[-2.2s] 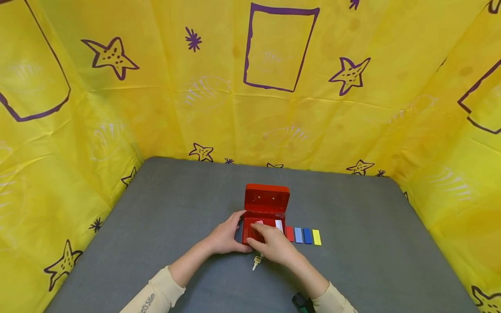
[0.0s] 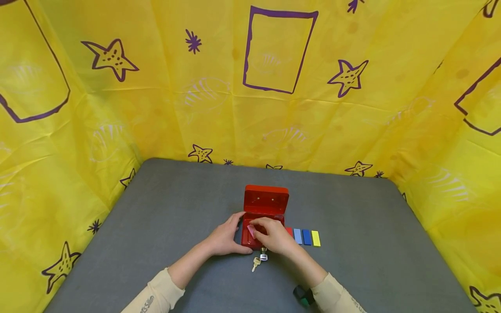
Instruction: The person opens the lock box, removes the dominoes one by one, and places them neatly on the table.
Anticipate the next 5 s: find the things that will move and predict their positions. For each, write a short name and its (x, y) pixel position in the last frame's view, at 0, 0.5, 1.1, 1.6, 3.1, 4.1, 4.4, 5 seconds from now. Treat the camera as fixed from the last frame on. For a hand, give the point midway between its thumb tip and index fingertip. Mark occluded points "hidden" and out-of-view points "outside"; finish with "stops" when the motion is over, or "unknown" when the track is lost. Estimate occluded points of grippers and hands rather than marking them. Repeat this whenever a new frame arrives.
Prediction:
pink domino: (251, 231) (253, 232) (253, 231) (253, 231) (259, 229) (272, 226) (276, 226) (286, 226)
right hand: (249, 229) (248, 233) (246, 234) (246, 233) (256, 229) (269, 227) (273, 226) (284, 226)

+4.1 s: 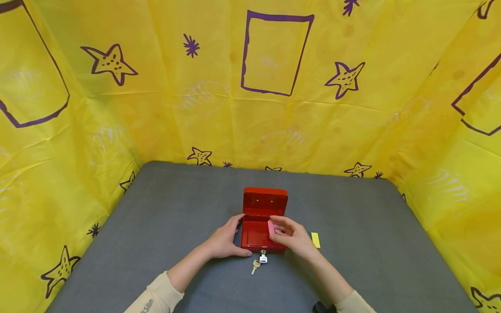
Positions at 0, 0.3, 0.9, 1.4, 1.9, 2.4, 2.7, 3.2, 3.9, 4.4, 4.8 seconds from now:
pink domino: (271, 228) (275, 228) (285, 228) (294, 230) (303, 233) (316, 232) (321, 233) (325, 238) stops
right hand: (268, 228) (272, 228) (283, 227) (292, 229) (301, 232) (314, 232) (319, 233) (321, 238) stops

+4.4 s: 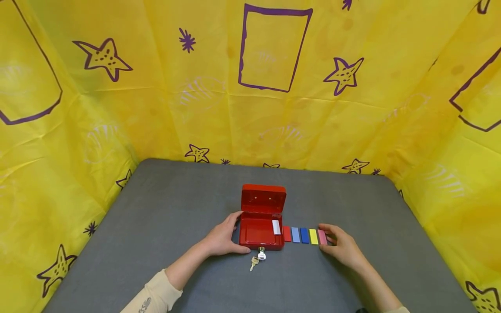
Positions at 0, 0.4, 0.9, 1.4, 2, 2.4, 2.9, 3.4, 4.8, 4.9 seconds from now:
right hand: (318, 237) (317, 237) (318, 230) (315, 228) (309, 223) (299, 222) (291, 220) (281, 220) (267, 225) (266, 225)

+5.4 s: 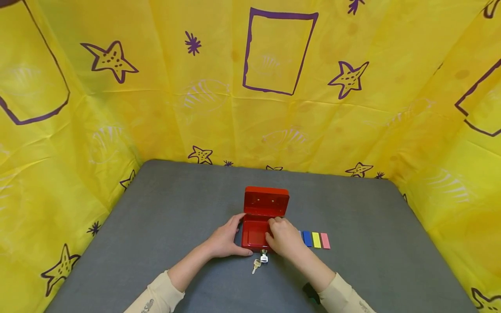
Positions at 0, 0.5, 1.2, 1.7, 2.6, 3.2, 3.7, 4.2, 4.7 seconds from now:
right hand: (265, 233) (265, 236) (256, 237) (251, 238) (245, 238) (246, 235) (254, 234) stops

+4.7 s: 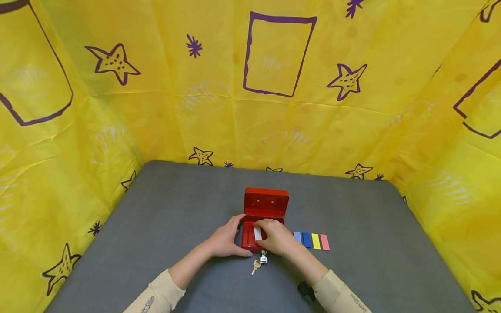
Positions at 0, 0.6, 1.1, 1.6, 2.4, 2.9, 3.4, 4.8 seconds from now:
white domino: (258, 233) (260, 232) (261, 230) (261, 229) (265, 225) (267, 225) (273, 226) (304, 232)
right hand: (251, 236) (254, 235) (255, 233) (257, 230) (262, 226) (265, 226) (272, 226) (302, 233)

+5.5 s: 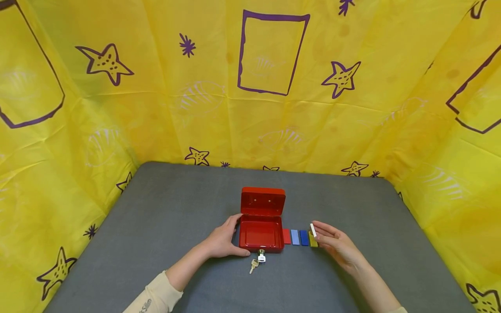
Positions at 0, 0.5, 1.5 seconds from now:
white domino: (313, 230) (322, 231) (331, 238)
right hand: (313, 232) (323, 231) (328, 239)

